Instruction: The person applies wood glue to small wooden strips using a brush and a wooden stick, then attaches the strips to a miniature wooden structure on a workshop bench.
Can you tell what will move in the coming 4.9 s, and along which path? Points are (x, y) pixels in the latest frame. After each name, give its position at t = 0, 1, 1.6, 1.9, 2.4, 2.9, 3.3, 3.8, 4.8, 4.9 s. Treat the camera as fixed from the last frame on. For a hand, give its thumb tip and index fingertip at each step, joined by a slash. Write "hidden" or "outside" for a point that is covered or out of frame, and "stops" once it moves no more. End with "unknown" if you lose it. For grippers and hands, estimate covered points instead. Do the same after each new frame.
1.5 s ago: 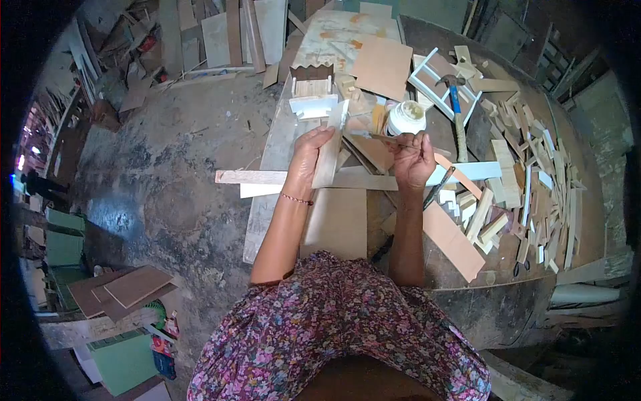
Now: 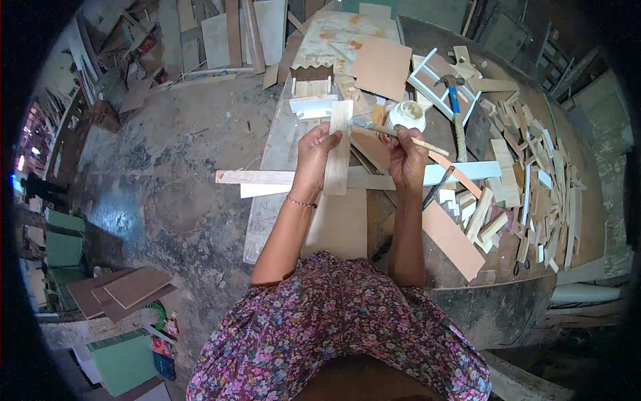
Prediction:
pale flat wooden strip: (340, 148) (331, 148) (322, 144) (327, 148) stops
wooden-handled glue brush: (401, 136) (385, 137) (384, 144) (388, 141) (395, 143) (399, 134) (397, 138) stops
left hand: (340, 134)/(343, 127) (335, 131)/(342, 130) (322, 129)/(330, 130) (329, 131)/(331, 130) (330, 134)/(330, 125) (335, 136)/(338, 128) (331, 132)/(332, 123) stops
right hand: (404, 132)/(404, 131) (383, 135)/(383, 128) (381, 143)/(381, 138) (387, 136)/(386, 133) (388, 135)/(386, 136) (397, 127)/(394, 129) (396, 131)/(395, 135) (396, 131)/(393, 136) (393, 130)/(390, 135) (390, 130)/(389, 135)

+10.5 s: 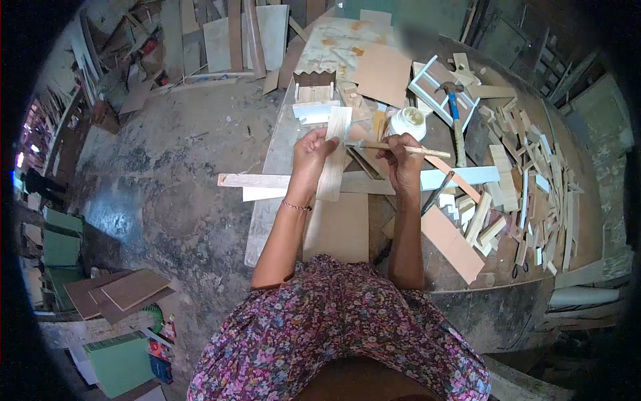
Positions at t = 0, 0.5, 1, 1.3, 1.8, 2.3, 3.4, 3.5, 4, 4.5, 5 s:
left hand: (337, 139)/(338, 132) (335, 139)/(338, 132) (333, 138)/(336, 131) (332, 139)/(334, 132) (325, 135)/(328, 130) (327, 135)/(327, 129) (325, 136)/(324, 130) (326, 136)/(325, 130) (330, 137)/(332, 133) (330, 137)/(335, 133) (333, 143)/(340, 137)

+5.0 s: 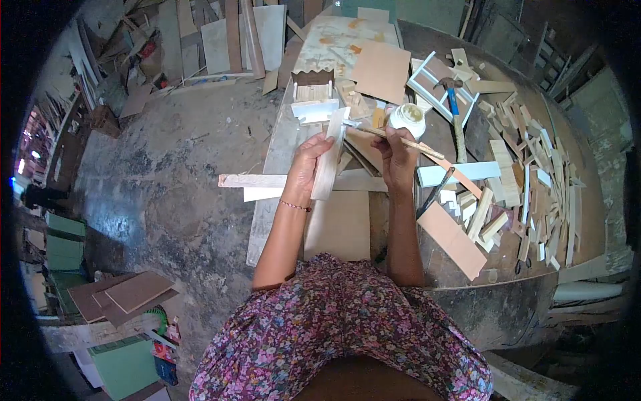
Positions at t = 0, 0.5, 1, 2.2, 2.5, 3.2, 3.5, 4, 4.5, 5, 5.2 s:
right hand: (392, 131)/(390, 134) (394, 129)/(392, 129) (399, 126)/(396, 127) (400, 127)/(397, 130) (398, 129)/(396, 132) (401, 126)/(399, 129) (396, 131)/(395, 135) (390, 137)/(389, 141) (385, 141)/(386, 147) stops

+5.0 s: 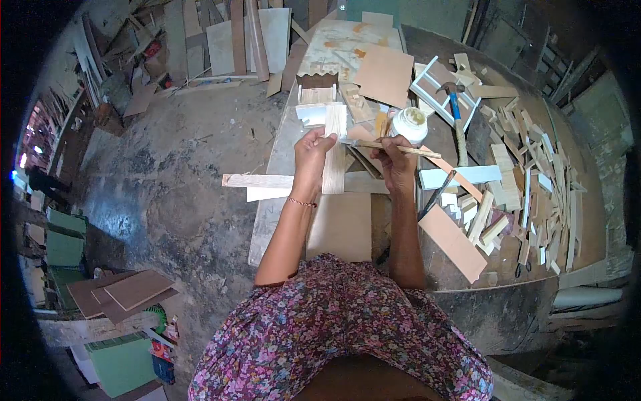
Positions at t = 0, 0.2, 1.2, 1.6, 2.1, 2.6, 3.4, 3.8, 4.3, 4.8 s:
pale flat wooden strip: (335, 148) (335, 148) (377, 142) (391, 135) (392, 134) (387, 137) (333, 136) (308, 146) stops
wooden-handled glue brush: (391, 147) (388, 148) (448, 134) (431, 114) (422, 113) (432, 106) (395, 131) (371, 139) (370, 149) (374, 151)
left hand: (334, 136)/(334, 130) (333, 137)/(335, 131) (376, 129)/(377, 125) (392, 122)/(391, 119) (393, 123)/(393, 120) (387, 123)/(387, 120) (333, 124)/(333, 119) (305, 132)/(303, 125) (306, 138)/(308, 131) (309, 137)/(307, 125)
right hand: (388, 141)/(388, 146) (385, 143)/(385, 148) (446, 123)/(443, 126) (424, 114)/(431, 114) (418, 113)/(418, 111) (441, 94)/(446, 96) (431, 128)/(409, 122) (392, 136)/(382, 133) (369, 143)/(364, 138) (365, 144)/(362, 143)

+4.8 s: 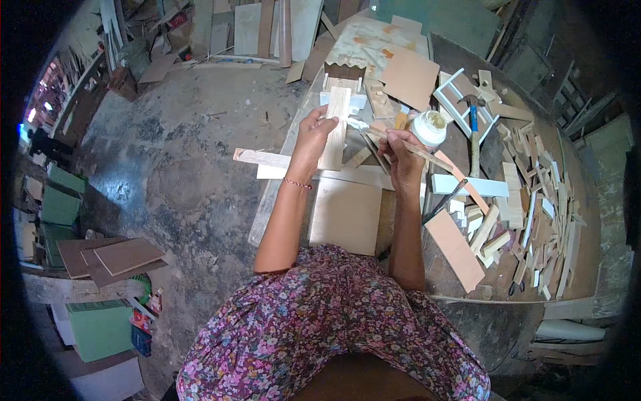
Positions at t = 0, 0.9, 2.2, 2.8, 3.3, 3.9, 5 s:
left hand: (338, 119)/(336, 108) (343, 120)/(343, 109) (340, 121)/(345, 112) (341, 121)/(350, 111) stops
right hand: (393, 134)/(389, 133) (394, 133)/(390, 133) (386, 148)/(388, 140) (390, 144)/(388, 136) (392, 140)/(392, 134) (392, 141)/(390, 137) (399, 136)/(394, 138)

